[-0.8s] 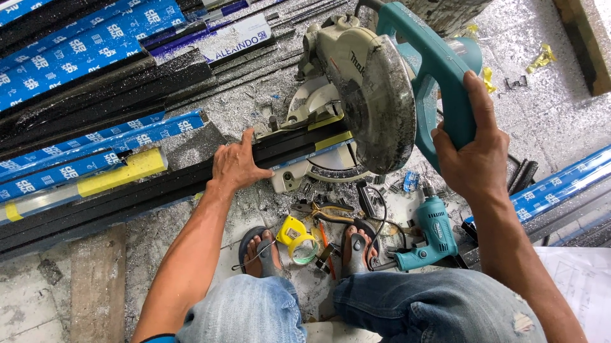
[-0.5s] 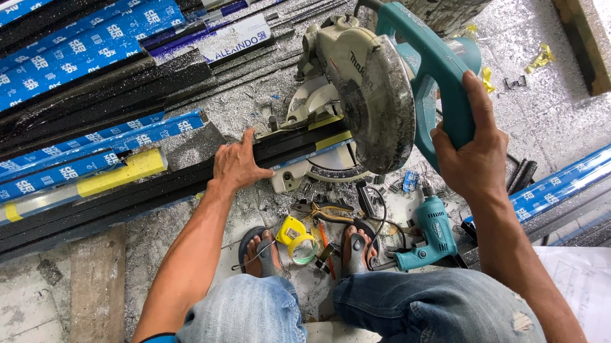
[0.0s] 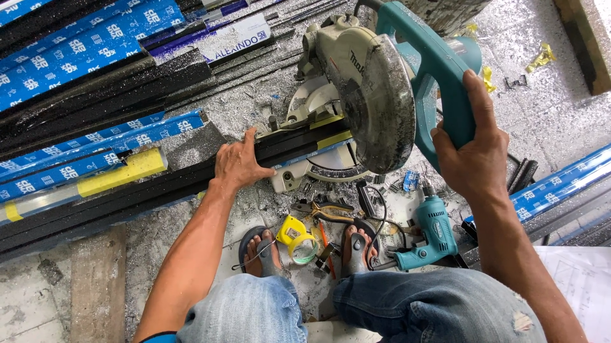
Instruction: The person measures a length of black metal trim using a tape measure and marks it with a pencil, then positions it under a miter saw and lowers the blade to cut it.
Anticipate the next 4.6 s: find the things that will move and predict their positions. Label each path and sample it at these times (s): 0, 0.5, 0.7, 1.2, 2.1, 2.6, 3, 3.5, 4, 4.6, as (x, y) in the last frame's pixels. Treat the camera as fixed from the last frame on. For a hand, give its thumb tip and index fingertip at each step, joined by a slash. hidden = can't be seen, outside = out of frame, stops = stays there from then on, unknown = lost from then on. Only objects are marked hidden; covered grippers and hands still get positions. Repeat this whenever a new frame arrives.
long black metal trim: (182, 183) (181, 185) (172, 188) (168, 187) (173, 187) (163, 189) stops
left hand: (276, 173)/(254, 129) (274, 174)/(251, 130) (264, 176)/(242, 133) (262, 178)/(238, 135) (264, 177)/(241, 135) (256, 180)/(231, 139) (256, 179)/(232, 147) stops

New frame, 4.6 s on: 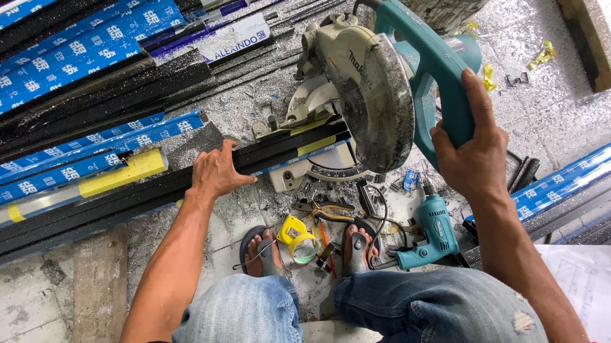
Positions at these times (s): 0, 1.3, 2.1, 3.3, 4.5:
long black metal trim: (164, 190) (168, 188) (171, 187) (177, 184) (182, 182)
left hand: (256, 180)/(233, 148) (260, 178)/(235, 140) (263, 177)/(240, 139) (270, 174)/(246, 135) (276, 173)/(252, 132)

